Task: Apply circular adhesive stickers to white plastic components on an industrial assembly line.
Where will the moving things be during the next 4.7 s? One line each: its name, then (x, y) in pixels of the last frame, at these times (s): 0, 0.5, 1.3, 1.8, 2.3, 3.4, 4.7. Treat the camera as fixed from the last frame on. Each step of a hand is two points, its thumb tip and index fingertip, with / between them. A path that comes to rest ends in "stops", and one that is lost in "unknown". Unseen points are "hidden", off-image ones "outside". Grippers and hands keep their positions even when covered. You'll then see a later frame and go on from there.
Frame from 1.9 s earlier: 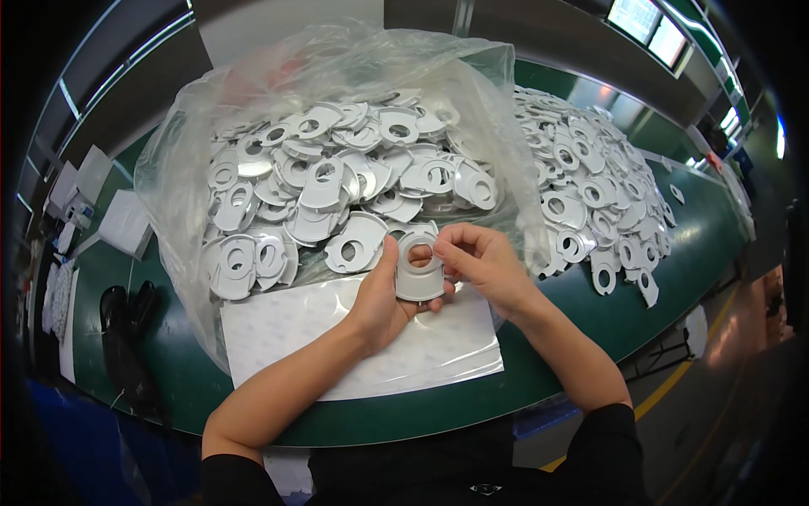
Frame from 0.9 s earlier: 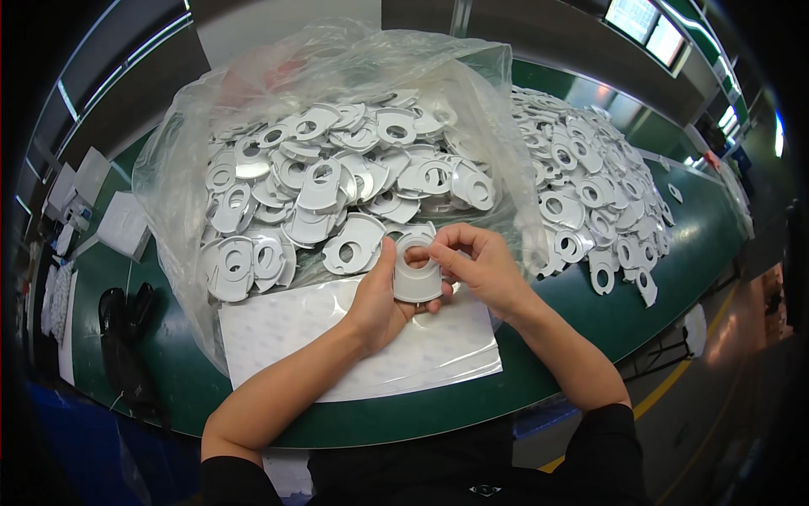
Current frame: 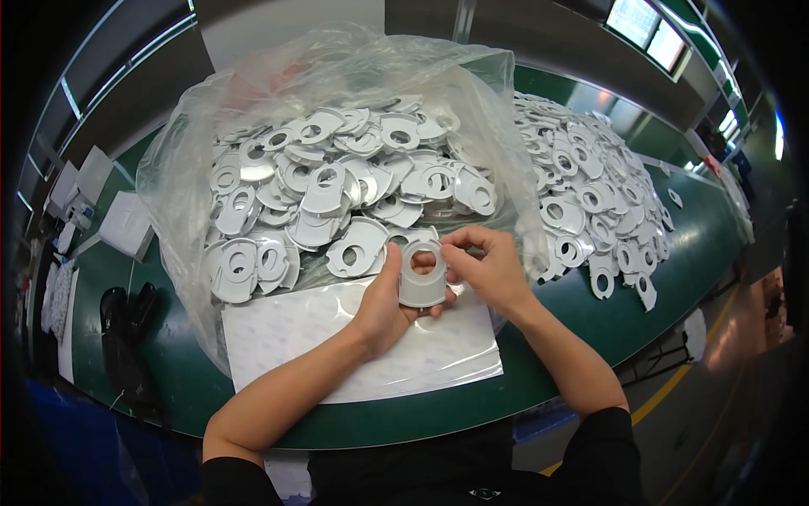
white plastic plate with round hole: (422, 276) (429, 294) (444, 245) hidden hidden hidden hidden
white plastic plate with round hole: (358, 247) (358, 247) (358, 247) (362, 240) (372, 245) (419, 275) (418, 292)
translucent ring sticker: (423, 262) (436, 275) (450, 232) hidden hidden hidden hidden
translucent ring sticker: hidden hidden hidden hidden hidden (423, 260) (464, 222)
left hand: (387, 241)/(442, 261) (394, 242)/(456, 284) (381, 225)/(435, 244) (365, 277)/(348, 270) (390, 243)/(379, 250) (389, 239)/(445, 257) (386, 249)/(446, 281)
right hand: (446, 251)/(441, 249) (433, 266)/(468, 268) (482, 223)/(481, 229) (492, 232)/(487, 227) (478, 336)/(477, 317) (445, 255)/(445, 259) (487, 221)/(473, 227)

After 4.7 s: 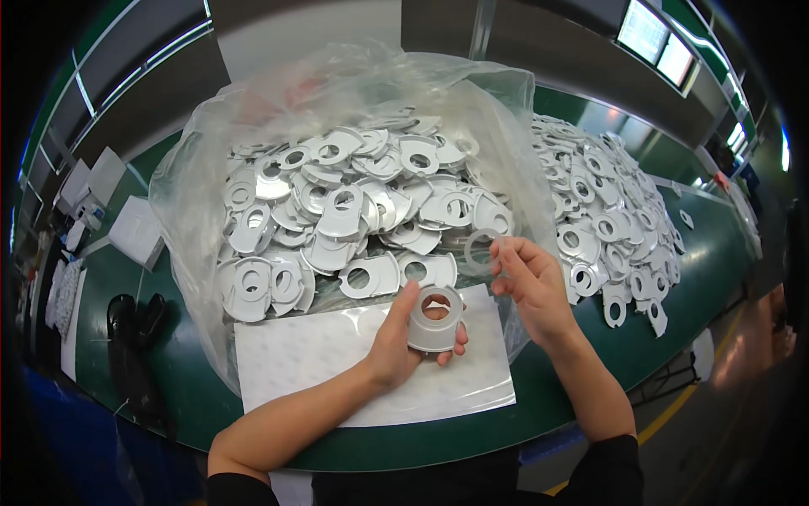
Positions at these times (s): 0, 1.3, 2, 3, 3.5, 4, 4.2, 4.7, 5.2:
white plastic plate with round hole: (369, 277) (369, 277) (369, 277) (369, 277) (369, 277) (374, 275) (376, 274) (396, 281) (419, 293)
translucent ring sticker: (483, 250) (432, 294) (433, 294) (450, 310) (444, 306) hidden hidden hidden hidden
left hand: (404, 276)/(463, 309) (399, 268)/(455, 292) (393, 267)/(451, 294) (411, 277)/(469, 315) (406, 267)/(462, 310) (413, 272)/(418, 263) (360, 297)/(355, 287) (387, 273)/(375, 269) (383, 260)/(431, 275)
right hand: (506, 250)/(492, 256) (452, 296)/(455, 301) (455, 298)/(458, 284) (448, 302)/(483, 302) (461, 306)/(478, 301) (583, 205)/(572, 205) (578, 203)/(572, 193) (458, 352)/(456, 329) (460, 360)/(461, 342)

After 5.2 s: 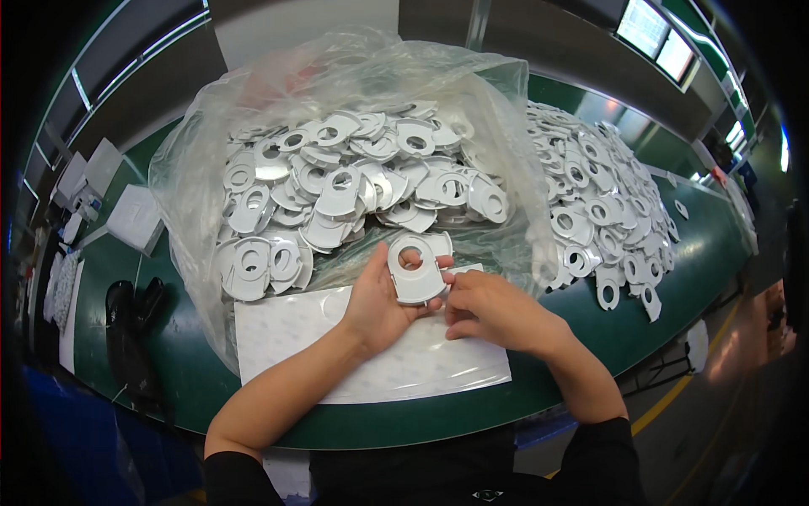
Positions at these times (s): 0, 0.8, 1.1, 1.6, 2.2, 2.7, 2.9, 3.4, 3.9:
white plastic plate with round hole: (415, 269) (423, 273) (424, 274) (425, 274) (424, 275) (429, 278) (432, 284) (435, 295) (432, 291)
translucent ring sticker: hidden (427, 257) (424, 260) (423, 262) (424, 262) (430, 263) (433, 270) (440, 276) (433, 277)
left hand: (379, 237)/(426, 252) (388, 236)/(444, 259) (391, 237)/(446, 262) (391, 237)/(446, 264) (389, 237)/(442, 264) (393, 238)/(450, 266) (399, 244)/(452, 277) (405, 248)/(460, 288) (393, 239)/(445, 286)
right hand: (455, 337)/(456, 319) (451, 255)/(451, 259) (444, 261)/(446, 265) (443, 261)/(445, 264) (439, 266)/(444, 264) (451, 261)/(444, 255) (452, 260)/(449, 262) (433, 275)/(468, 272) (453, 268)/(463, 269)

